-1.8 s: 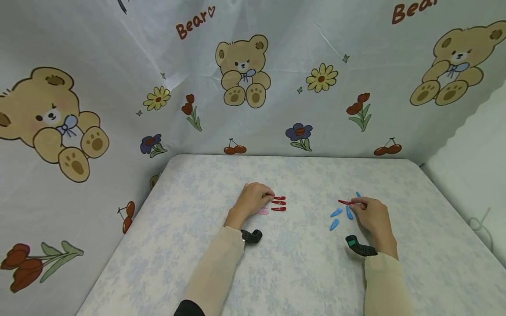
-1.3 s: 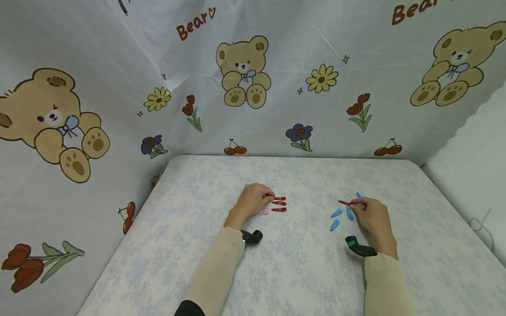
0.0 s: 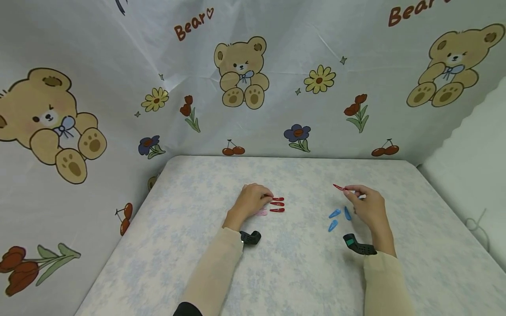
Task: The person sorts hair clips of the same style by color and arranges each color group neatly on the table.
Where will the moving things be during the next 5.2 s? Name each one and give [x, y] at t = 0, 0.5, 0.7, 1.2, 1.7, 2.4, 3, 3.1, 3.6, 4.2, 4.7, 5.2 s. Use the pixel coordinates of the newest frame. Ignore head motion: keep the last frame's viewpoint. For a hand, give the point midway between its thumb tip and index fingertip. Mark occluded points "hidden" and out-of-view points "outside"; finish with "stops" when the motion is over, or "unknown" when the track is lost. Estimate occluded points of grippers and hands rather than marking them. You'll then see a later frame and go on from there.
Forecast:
red hair clip: [339, 188] [327, 186] [322, 187] [306, 190] [288, 200] [277, 212] [277, 215] stops
left hand: [276, 199] [276, 199] [276, 199] [276, 199] [276, 199] [276, 199] [276, 199] [276, 199] [276, 198] [276, 197] [282, 192] [300, 193]
right hand: [350, 190] [336, 188] [332, 188] [315, 192] [296, 202] [286, 214] [285, 218] [286, 218] [286, 219] [286, 219] [294, 209] [327, 197]

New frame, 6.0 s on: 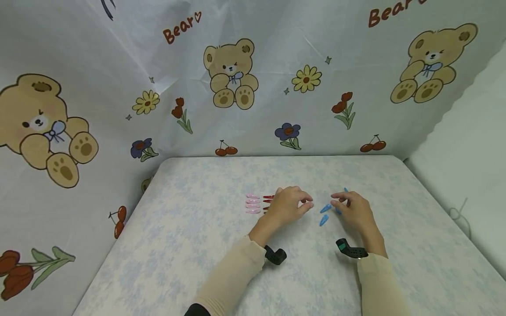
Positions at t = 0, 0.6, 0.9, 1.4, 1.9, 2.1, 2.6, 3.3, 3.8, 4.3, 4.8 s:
blue hair clip: [324, 219] [324, 219] [325, 219] [325, 219] [326, 220] [327, 222] [327, 224] [328, 221] [315, 198] [300, 185] [292, 180]
blue hair clip: [326, 208] [326, 208] [326, 208] [325, 209] [326, 209] [326, 209] [326, 210] [325, 207] [319, 195] [303, 188] [291, 191]
left hand: [317, 204] [328, 220] [327, 222] [328, 223] [327, 224] [326, 223] [326, 223] [326, 218] [313, 199] [297, 186] [290, 181]
right hand: [336, 199] [336, 203] [336, 205] [335, 206] [335, 207] [335, 207] [335, 208] [336, 204] [330, 195] [314, 189] [302, 191]

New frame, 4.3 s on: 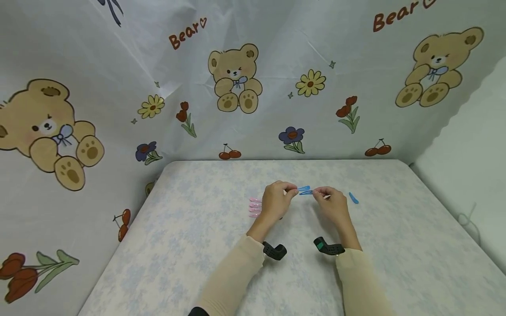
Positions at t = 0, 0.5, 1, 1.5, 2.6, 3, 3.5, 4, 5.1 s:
blue hair clip: [304, 189] [296, 183] [288, 186] [288, 191] [290, 198] stops
blue hair clip: [307, 192] [295, 195] [288, 198] [288, 202] [289, 206] stops
left hand: [301, 190] [294, 185] [287, 186] [287, 191] [290, 198] stops
right hand: [319, 193] [306, 194] [299, 198] [300, 201] [301, 207] [301, 206] [300, 205] [301, 205] [312, 196]

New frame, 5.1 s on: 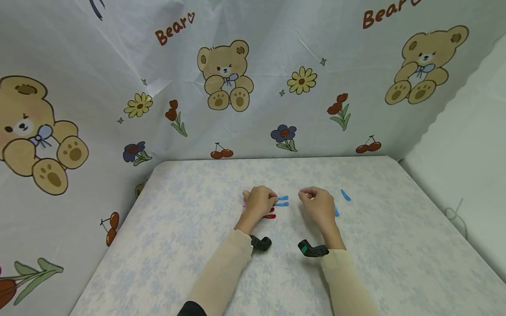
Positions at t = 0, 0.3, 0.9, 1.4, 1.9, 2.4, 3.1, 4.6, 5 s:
blue hair clip: [336, 212] [336, 212] [336, 212] [336, 212] [335, 209] [335, 209] [333, 208] [316, 200] [308, 197]
right hand: [305, 194] [321, 192] [342, 199] [348, 205] [343, 211] [342, 213] [342, 213] [326, 203] [317, 200]

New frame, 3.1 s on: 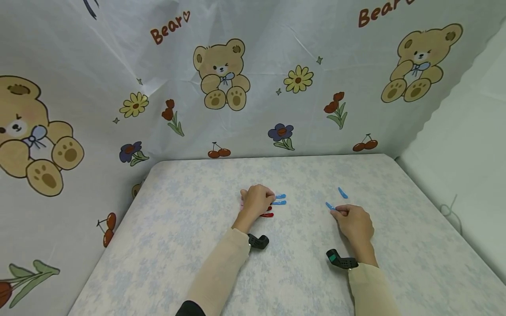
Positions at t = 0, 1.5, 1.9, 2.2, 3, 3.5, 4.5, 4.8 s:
blue hair clip: [330, 206] [313, 198] [306, 195] [301, 193] [288, 198] [280, 207] stops
right hand: [339, 211] [323, 201] [314, 198] [309, 196] [297, 200] [290, 207] [287, 210] [287, 211]

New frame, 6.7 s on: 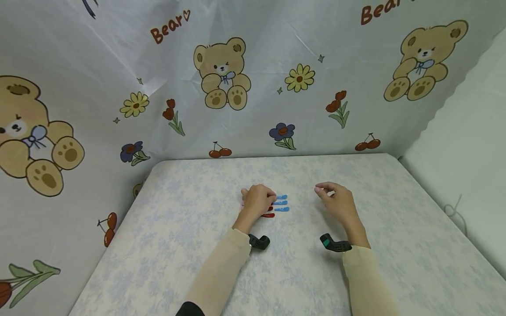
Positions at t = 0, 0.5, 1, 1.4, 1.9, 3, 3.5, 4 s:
blue hair clip: [345, 193] [345, 193] [345, 193] [345, 193] [344, 192] [344, 192] [343, 191] [337, 185]
right hand: [319, 189] [339, 181] [348, 184] [354, 190] [353, 194] [353, 197] [353, 194] [347, 187]

